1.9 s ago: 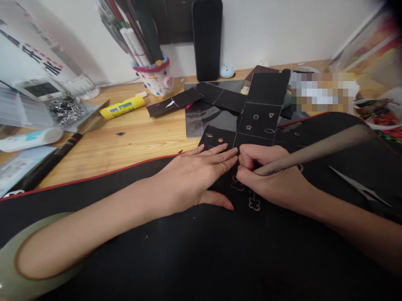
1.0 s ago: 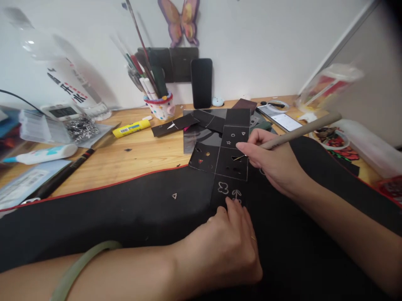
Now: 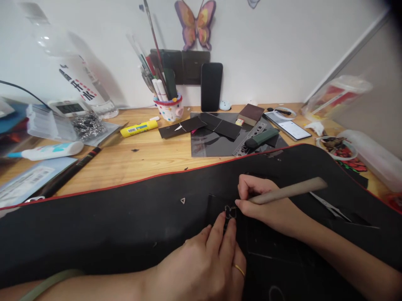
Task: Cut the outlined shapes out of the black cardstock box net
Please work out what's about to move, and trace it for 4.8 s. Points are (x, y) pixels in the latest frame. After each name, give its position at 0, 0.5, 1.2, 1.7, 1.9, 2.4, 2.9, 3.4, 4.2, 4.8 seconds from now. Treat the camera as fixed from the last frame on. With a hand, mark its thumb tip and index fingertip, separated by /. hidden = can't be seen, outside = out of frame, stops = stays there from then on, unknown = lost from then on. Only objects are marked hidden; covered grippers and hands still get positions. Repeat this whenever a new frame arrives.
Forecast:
black cardstock box net: (267, 240) (262, 241) (265, 240) (265, 239) (266, 239) (265, 240) (267, 239) (270, 230) (261, 183) (260, 185)
gray pen-style craft knife: (284, 193) (287, 200) (286, 197) (286, 192) (286, 192) (289, 190) (279, 186) (269, 183) (275, 181) (277, 180)
left hand: (234, 263)/(236, 241) (232, 263)/(236, 243) (232, 258)/(236, 242) (230, 255)/(231, 247) (229, 253)/(231, 246) (230, 256)/(233, 246) (221, 201)/(227, 197) (223, 200)/(219, 201) (233, 217)/(240, 195) (232, 217)/(240, 192)
right hand: (237, 202)/(250, 202) (235, 201)/(250, 205) (238, 200)/(250, 202) (237, 198)/(251, 201) (239, 197)/(251, 201) (241, 195)/(252, 199) (238, 197)/(250, 200) (232, 197)/(247, 202) (233, 195)/(248, 200) (238, 194)/(252, 198)

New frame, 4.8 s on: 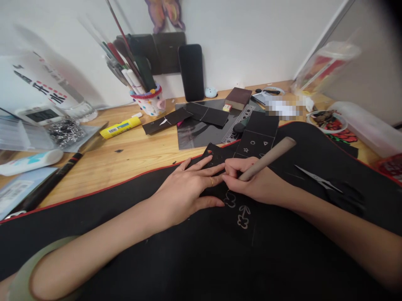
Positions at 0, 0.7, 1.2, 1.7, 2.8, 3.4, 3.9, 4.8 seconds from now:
black cardstock box net: (249, 169) (249, 164) (224, 165) (219, 161) stops
gray pen-style craft knife: (265, 161) (259, 165) (261, 164) (263, 159) (262, 154) (276, 168) (282, 169) (286, 173)
left hand: (223, 204)/(231, 178) (221, 154)/(225, 143) (195, 165)/(191, 162) (233, 201)/(231, 167) (236, 204)/(232, 167) (240, 206)/(232, 166) unknown
right hand: (227, 180)/(241, 183) (227, 182)/(242, 185) (227, 180)/(243, 183) (226, 180)/(239, 184) (231, 175)/(242, 179) (236, 179)/(247, 184) (240, 180)/(253, 186) (236, 181)/(248, 185)

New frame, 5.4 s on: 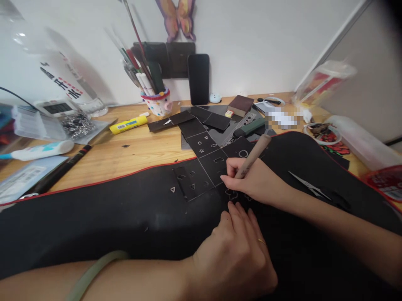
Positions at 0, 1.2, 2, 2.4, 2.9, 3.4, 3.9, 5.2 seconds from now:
black cardstock box net: (217, 166) (234, 164) (244, 161) (242, 159) (242, 160) (241, 160) (233, 161) (222, 166)
gray pen-style craft knife: (252, 156) (256, 162) (263, 166) (266, 165) (264, 164) (266, 166) (261, 161) (269, 163)
left hand: (259, 239)/(256, 213) (246, 241)/(246, 221) (225, 220)/(233, 206) (224, 219)/(232, 205) (216, 224)/(227, 211) (216, 225)/(227, 210) (239, 232)/(242, 210) (256, 229)/(250, 206)
right hand: (224, 178)/(237, 181) (221, 188)/(240, 184) (224, 179)/(241, 183) (226, 178)/(244, 181) (225, 178)/(242, 184) (229, 178)/(245, 183) (226, 177)/(238, 183) (239, 180)/(244, 180)

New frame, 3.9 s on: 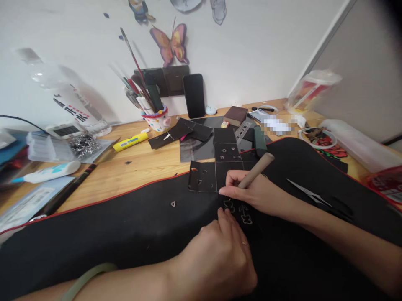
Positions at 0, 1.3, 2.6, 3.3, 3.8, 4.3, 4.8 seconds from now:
black cardstock box net: (229, 172) (219, 177) stops
gray pen-style craft knife: (254, 172) (264, 173) (266, 174) (272, 182) (273, 179) (280, 184) (282, 187)
left hand: (238, 246)/(241, 222) (255, 242)/(249, 217) (254, 239)/(250, 217) (257, 241)/(250, 217) (255, 243)/(249, 217) (258, 247)/(249, 220) (255, 245)/(249, 220)
right hand: (223, 190)/(235, 195) (236, 191)/(240, 190) (238, 192)/(241, 193) (236, 194)/(240, 200) stops

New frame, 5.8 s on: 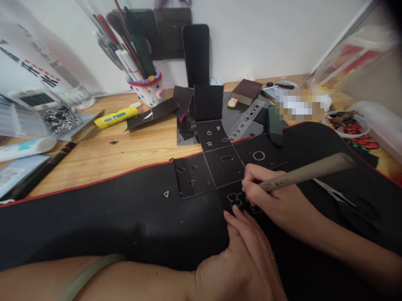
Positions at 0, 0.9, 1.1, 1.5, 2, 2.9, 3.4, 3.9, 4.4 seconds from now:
black cardstock box net: (225, 166) (205, 169) (206, 169) (206, 170) (208, 171) (211, 175) (226, 165) (230, 167) (230, 167)
gray pen-style craft knife: (301, 174) (282, 167) (287, 172) (303, 184) (305, 181) (292, 174) (280, 169) (298, 180) (308, 189)
left hand: (264, 253)/(259, 220) (233, 205)/(243, 187) (230, 210)/(247, 192) (228, 210)/(243, 191) unknown
right hand: (244, 183)/(253, 195) (243, 183)/(251, 194) (243, 182)/(252, 194) (245, 184)/(257, 198) (247, 185)/(261, 198) (245, 187)/(258, 197) (255, 199)/(257, 201) (251, 194)/(261, 200) (254, 198)/(261, 200)

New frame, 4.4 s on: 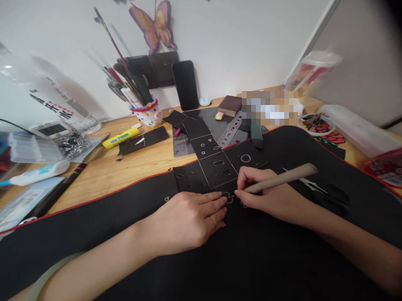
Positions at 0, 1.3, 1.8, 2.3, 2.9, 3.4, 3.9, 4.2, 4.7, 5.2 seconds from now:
black cardstock box net: (218, 170) (216, 170) (215, 170) (217, 169) (214, 171) (199, 188) (201, 213) (197, 200) stops
gray pen-style craft knife: (278, 181) (272, 172) (270, 171) (272, 176) (271, 179) (269, 177) (267, 173) (262, 168) (272, 176) (276, 176)
left hand: (223, 225)/(228, 212) (221, 222)/(227, 213) (222, 220)/(224, 213) (220, 198)/(224, 199) (229, 159)/(219, 146) (207, 169)/(188, 162) (220, 198)/(218, 193) (222, 213)/(232, 205) (222, 211)/(233, 200) (223, 212)/(233, 200)
right hand: (240, 194)/(245, 194) (235, 191)/(243, 193) (234, 188)/(244, 191) (236, 188)/(245, 193) (235, 190)/(247, 193) (237, 190)/(248, 193) (237, 192)/(247, 194) (237, 192)/(244, 189) (237, 191)/(248, 191) (240, 190)/(250, 190)

